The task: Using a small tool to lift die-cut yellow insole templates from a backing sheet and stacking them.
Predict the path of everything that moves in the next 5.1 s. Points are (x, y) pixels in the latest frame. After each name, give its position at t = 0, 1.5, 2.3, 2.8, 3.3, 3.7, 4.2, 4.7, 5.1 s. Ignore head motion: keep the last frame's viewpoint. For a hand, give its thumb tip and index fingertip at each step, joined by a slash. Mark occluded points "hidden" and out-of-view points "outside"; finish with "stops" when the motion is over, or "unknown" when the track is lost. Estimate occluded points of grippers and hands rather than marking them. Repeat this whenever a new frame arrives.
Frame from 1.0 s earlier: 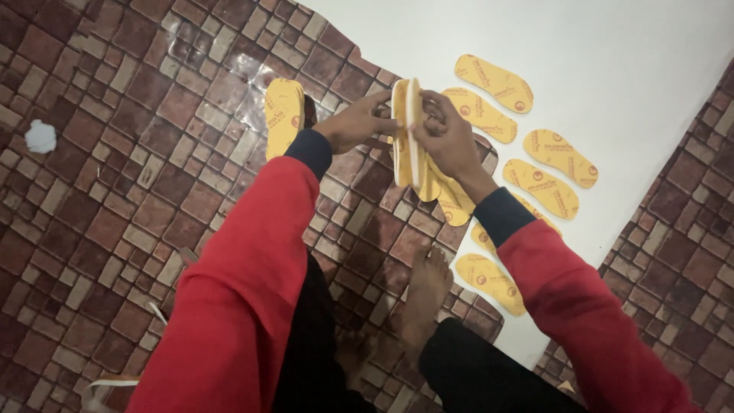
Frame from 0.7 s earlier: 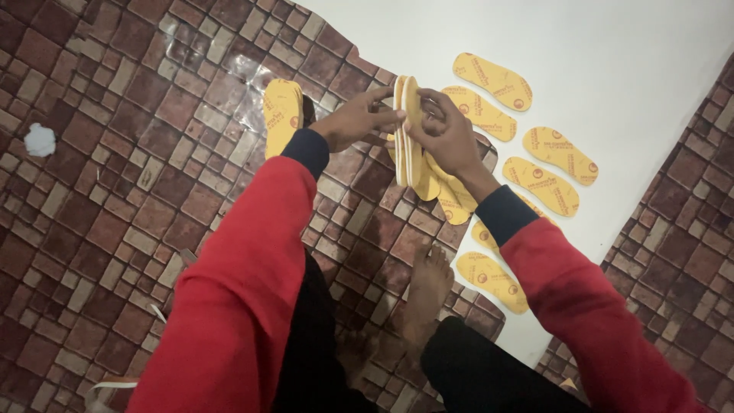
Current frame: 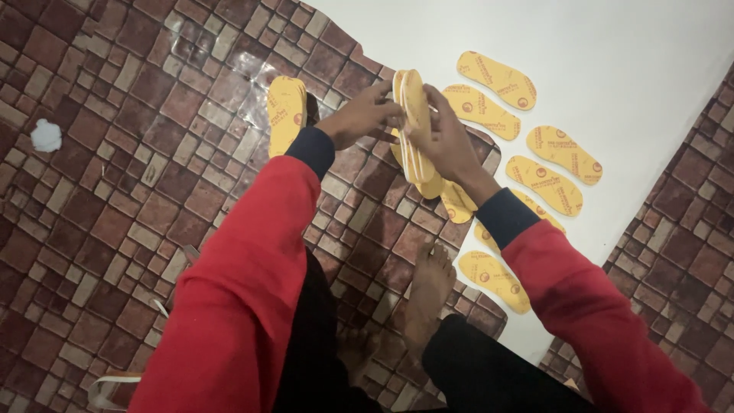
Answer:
stack of yellow insoles: (412, 126) (287, 115) (257, 112) (260, 139) stops
yellow insole template: hidden (374, 183) (374, 183) (374, 183) (384, 181) (412, 163) (420, 107) (368, 106) (389, 138)
yellow insole template: hidden (417, 155) (417, 155) (417, 155) (417, 155) (417, 155) (417, 155) (406, 156) (444, 151)
left hand: (406, 111)/(412, 87) (297, 101)/(259, 87) (267, 128)/(236, 116) (266, 144)/(219, 112) (347, 119)/(339, 94) (407, 110)/(401, 108) (402, 109)/(412, 98) (360, 107)/(350, 78) (383, 128)/(378, 116)
right hand: (402, 129)/(423, 86) (356, 187)/(366, 158) (308, 128)/(318, 118) (334, 145)/(341, 128) (360, 171)/(359, 143) (405, 129)/(412, 119) (463, 127)/(456, 115) (395, 178)/(413, 122) (471, 116)/(475, 113)

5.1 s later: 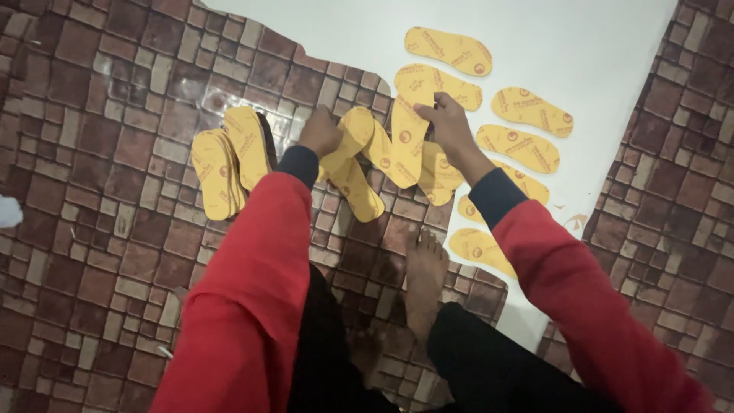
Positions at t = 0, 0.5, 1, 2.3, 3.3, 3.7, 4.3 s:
yellow insole template: (346, 141) (384, 116) (429, 103) outside outside stops
yellow insole template: (407, 140) (409, 160) stops
small black tool: hidden hidden (378, 84) outside stops
left hand: (340, 131)/(332, 119) (381, 107)/(372, 104) (397, 90)/(388, 70) outside stops
right hand: (422, 102)/(427, 97) (406, 107)/(421, 92) (449, 122)/(450, 101) (499, 17)/outside stops

